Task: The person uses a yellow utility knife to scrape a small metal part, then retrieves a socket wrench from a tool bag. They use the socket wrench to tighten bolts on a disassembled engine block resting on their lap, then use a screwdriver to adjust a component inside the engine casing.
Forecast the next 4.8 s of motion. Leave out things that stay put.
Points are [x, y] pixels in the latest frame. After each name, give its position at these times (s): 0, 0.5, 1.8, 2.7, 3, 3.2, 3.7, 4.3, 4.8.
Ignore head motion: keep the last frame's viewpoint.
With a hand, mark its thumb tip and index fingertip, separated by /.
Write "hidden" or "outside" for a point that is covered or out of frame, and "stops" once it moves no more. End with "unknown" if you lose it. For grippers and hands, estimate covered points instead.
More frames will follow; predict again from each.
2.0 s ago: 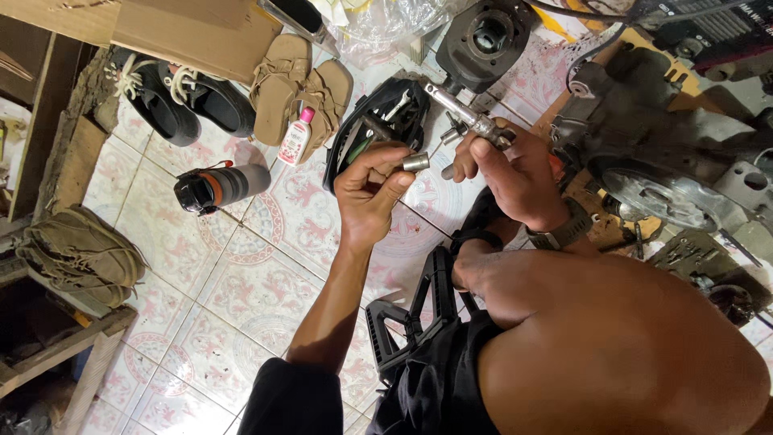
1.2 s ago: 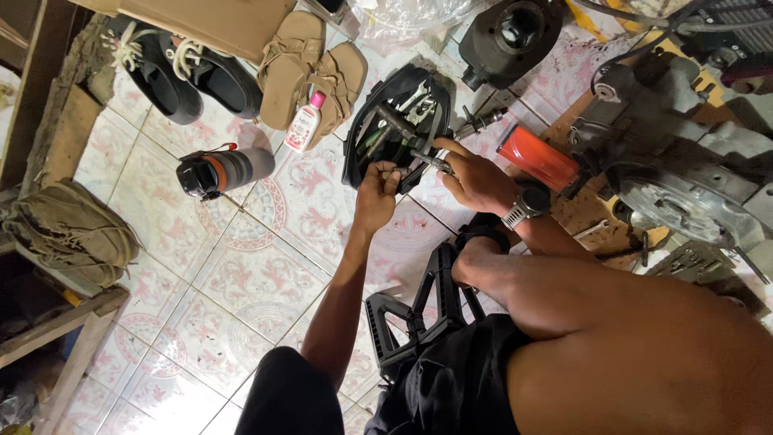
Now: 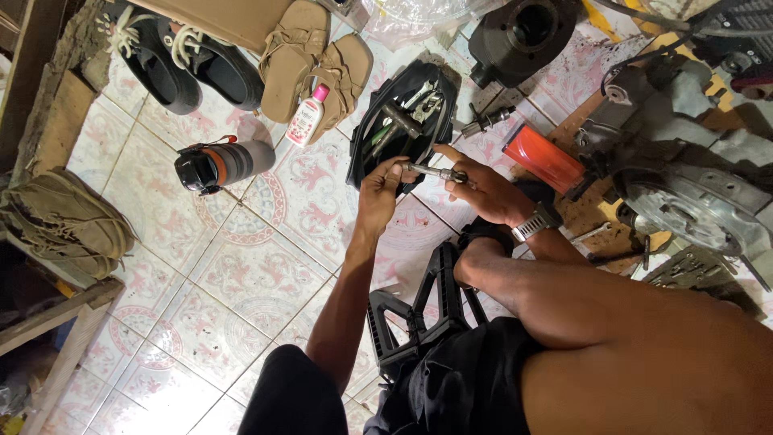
chrome swivel socket wrench: [440, 173] [438, 167] [490, 136] hidden hidden hidden hidden hidden outside
short steel socket: hidden hidden hidden outside hidden hidden outside outside [436, 273]
left hand: [398, 165]/[408, 157] [437, 107]/[430, 106] [435, 118]/[436, 109] unknown
right hand: [448, 189]/[452, 198] [451, 181]/[460, 175] [489, 153]/[478, 150] outside unknown

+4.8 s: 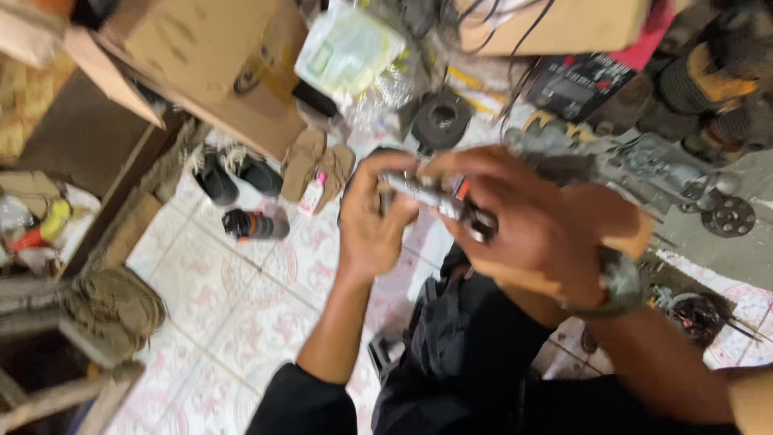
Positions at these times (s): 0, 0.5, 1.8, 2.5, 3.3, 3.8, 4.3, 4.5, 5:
chrome swivel socket wrench: [437, 201] [370, 122] [373, 211] hidden hidden hidden hidden hidden hidden
short steel socket: [378, 193] [358, 190] [356, 236] hidden hidden hidden hidden hidden hidden
left hand: [418, 197]/[413, 162] [356, 189]/[359, 175] [356, 234]/[341, 222] [369, 229]/[367, 225] [373, 224]/[369, 213] [682, 125]/[667, 114] [698, 295]/[699, 282] [630, 293]/[623, 286] [579, 273]/[582, 266]
right hand: [438, 209]/[438, 186] [379, 137]/[390, 132] [388, 209]/[392, 205] [387, 220]/[387, 214] [473, 117]/[458, 115] unknown

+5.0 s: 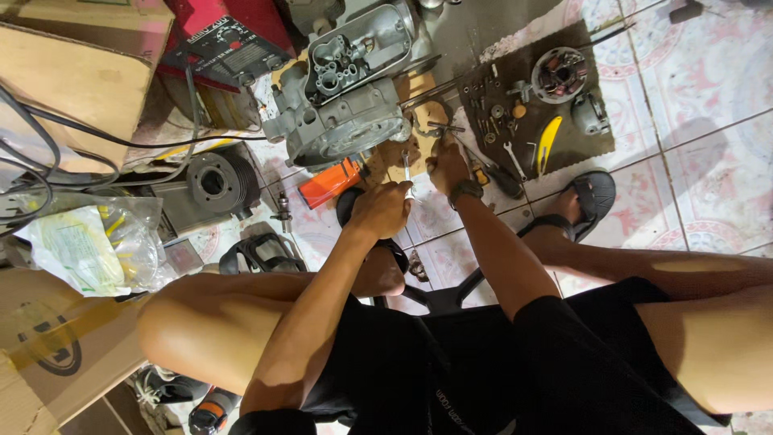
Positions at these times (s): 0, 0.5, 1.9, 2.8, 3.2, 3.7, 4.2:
dark long-handled socket wrench: [441, 135] [437, 145] outside hidden hidden hidden hidden
left hand: [409, 200]/[411, 184] [403, 199]/[405, 184] [315, 103]/[291, 72] [327, 73]/[337, 63] [330, 72]/[330, 80] [334, 65]/[334, 83] [335, 60]/[336, 52]
right hand: [430, 159]/[436, 149] [428, 163]/[433, 159] [340, 7]/[350, 17] [324, 17]/outside [321, 22]/outside [324, 29]/outside [317, 26]/outside

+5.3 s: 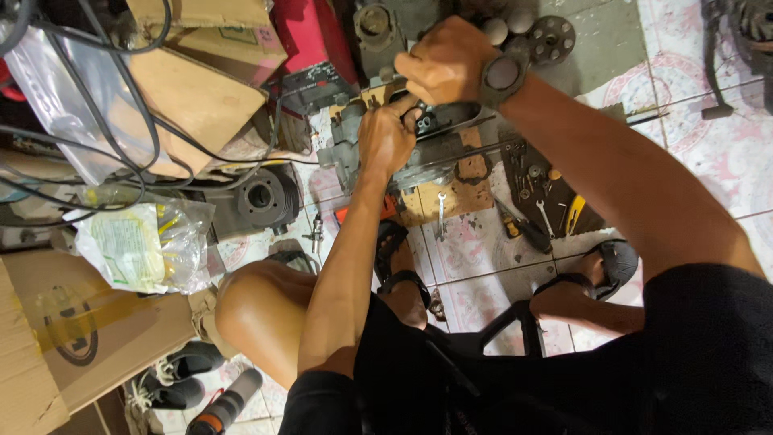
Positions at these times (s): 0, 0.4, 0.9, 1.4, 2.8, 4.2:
dark long-handled socket wrench: hidden hidden hidden [412, 73] hidden [423, 87]
left hand: [412, 115]/[423, 95] [414, 117]/[421, 111] [413, 118]/[419, 101] [417, 118]/[426, 103] [413, 116]/[423, 98] [416, 119]/[423, 108]
right hand: [408, 79]/[419, 73] [403, 100]/[412, 83] [420, 92]/[391, 88] [426, 102]/[415, 93] [425, 78]/[412, 79] [418, 110]/[420, 97]

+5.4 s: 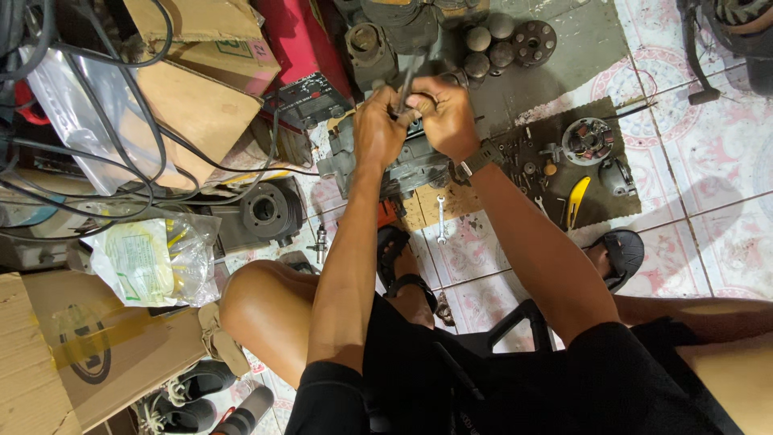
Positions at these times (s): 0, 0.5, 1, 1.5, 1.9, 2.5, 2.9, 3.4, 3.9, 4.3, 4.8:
dark long-handled socket wrench: [406, 85] [399, 85] [406, 63] [375, 82] [367, 75] [384, 77] [469, 92] [492, 95] [496, 97] [496, 98] [489, 90]
left hand: [411, 111]/[406, 106] [414, 109]/[404, 102] [410, 101]/[408, 85] [382, 90]/[384, 74] [385, 89]/[387, 77] [408, 92]/[404, 76] [487, 118]/[489, 104] [504, 122]/[508, 109] [508, 125]/[512, 113] [508, 122]/[511, 113] [508, 117]/[509, 106]
right hand: [408, 94]/[401, 91] [395, 102]/[403, 93] [405, 80]/[402, 73] [422, 93]/[412, 97] [401, 111]/[398, 104] [480, 145]/[484, 123] [553, 161]/[561, 154] [555, 151]/[561, 143] [562, 167]/[561, 158] [541, 167]/[542, 163] [521, 165]/[521, 156]

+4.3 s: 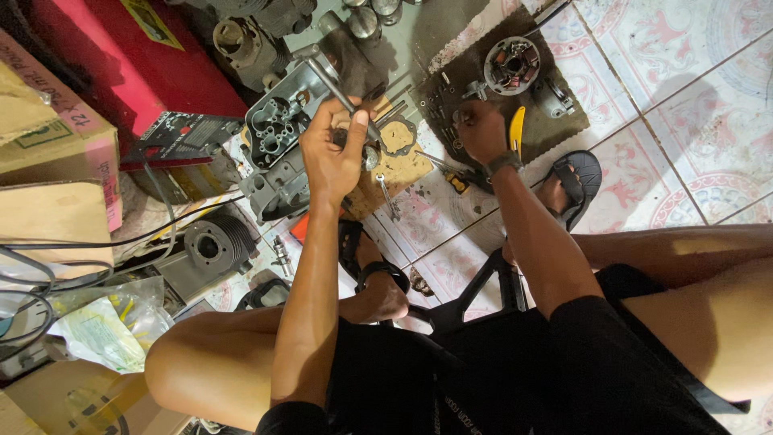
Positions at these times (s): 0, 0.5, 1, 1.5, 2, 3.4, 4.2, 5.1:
dark long-handled socket wrench: [337, 92] [328, 84] [322, 91] [164, 127] [172, 125] stops
left hand: [362, 114]/[361, 102] [362, 107]/[358, 94] [347, 120]/[343, 102] [197, 132]/[190, 116] [201, 127]/[194, 113] stops
right hand: [463, 118]/[462, 113] [449, 117]/[446, 107] [467, 91]/[462, 83] [448, 121]/[446, 111] [425, 95]/[433, 83] [281, 119]/[283, 121] [285, 124]/[292, 106] [283, 122]/[288, 116]

